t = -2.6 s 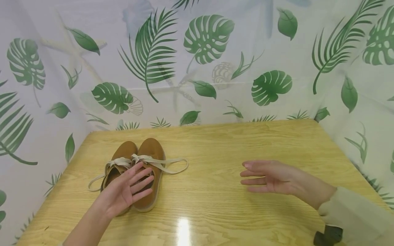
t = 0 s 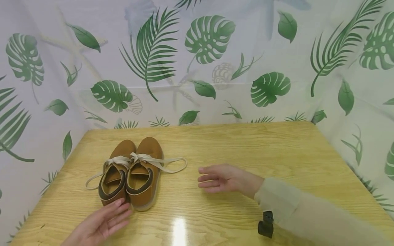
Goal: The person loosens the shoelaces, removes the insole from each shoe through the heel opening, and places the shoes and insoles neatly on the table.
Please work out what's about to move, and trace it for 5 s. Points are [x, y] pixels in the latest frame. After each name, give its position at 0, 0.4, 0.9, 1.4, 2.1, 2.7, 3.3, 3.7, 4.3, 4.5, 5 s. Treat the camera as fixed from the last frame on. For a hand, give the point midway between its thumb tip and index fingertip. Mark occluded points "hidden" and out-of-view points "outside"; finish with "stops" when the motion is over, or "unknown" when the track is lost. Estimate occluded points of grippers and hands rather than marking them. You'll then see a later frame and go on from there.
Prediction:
brown lace-up shoe: [145, 172] [145, 172] [145, 172] [145, 172] [150, 171] [149, 168] [150, 167] [151, 166] [155, 166] [154, 165] [151, 166]
left hand: [134, 195] [135, 193] [136, 188] [141, 183] [143, 181] [144, 177] [147, 178] [151, 177] [157, 176] stops
right hand: [206, 166] [194, 169] [179, 169] [167, 174] [162, 174] [163, 171] [165, 172] [168, 172] [174, 172] stops

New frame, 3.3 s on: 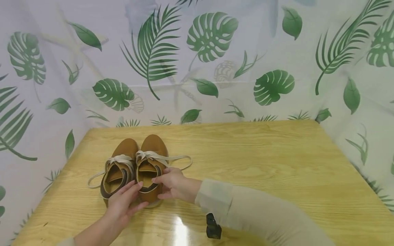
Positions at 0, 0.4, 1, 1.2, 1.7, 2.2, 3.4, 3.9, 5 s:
brown lace-up shoe: [151, 169] [156, 169] [161, 169] [161, 169] [161, 169] [169, 170] [184, 173] [187, 173] [193, 176]
left hand: [149, 177] [153, 176] [159, 175] [160, 174] [159, 174] [166, 174] [179, 176] [182, 177] [188, 180]
right hand: [167, 172] [170, 171] [176, 171] [177, 170] [177, 170] [184, 170] [196, 175] [200, 176] [206, 179]

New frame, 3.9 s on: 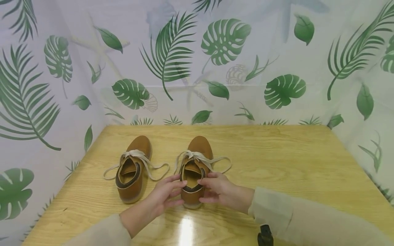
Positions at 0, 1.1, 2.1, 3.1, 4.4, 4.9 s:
brown lace-up shoe: [196, 171] [203, 173] [202, 173] [204, 174] stops
right hand: [209, 174] [215, 177] [218, 166] [220, 155] [223, 159] [224, 161]

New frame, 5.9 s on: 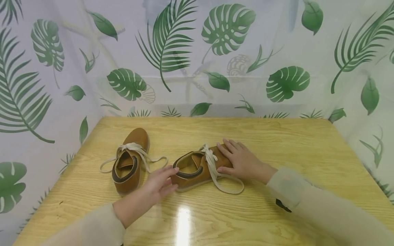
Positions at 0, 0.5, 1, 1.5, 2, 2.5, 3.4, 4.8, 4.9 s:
brown lace-up shoe: [206, 167] [210, 169] [217, 171] [223, 176] [229, 178] stops
left hand: [183, 165] [187, 163] [192, 165] [196, 168] [200, 170] stops
right hand: [222, 154] [228, 157] [234, 162] [239, 167] [244, 169] [245, 169] [247, 162] [239, 167] [237, 167]

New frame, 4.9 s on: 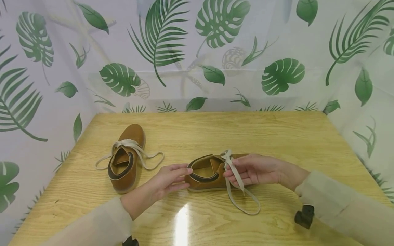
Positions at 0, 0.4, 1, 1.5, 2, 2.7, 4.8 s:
right hand: [233, 161] [228, 166] [236, 146] [242, 146] [251, 140] [265, 135] [313, 121]

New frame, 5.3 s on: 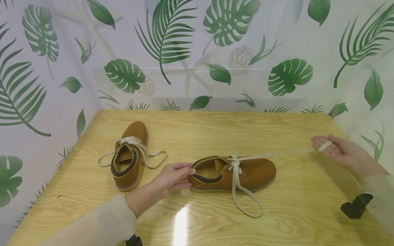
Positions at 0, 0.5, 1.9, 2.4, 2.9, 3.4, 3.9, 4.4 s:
left hand: [200, 165] [200, 165] [200, 165] [200, 165] [200, 165] [201, 165] [201, 165] [207, 159]
right hand: [318, 134] [312, 144] [236, 146] [234, 153] [237, 154] [229, 143] [239, 133] [236, 140]

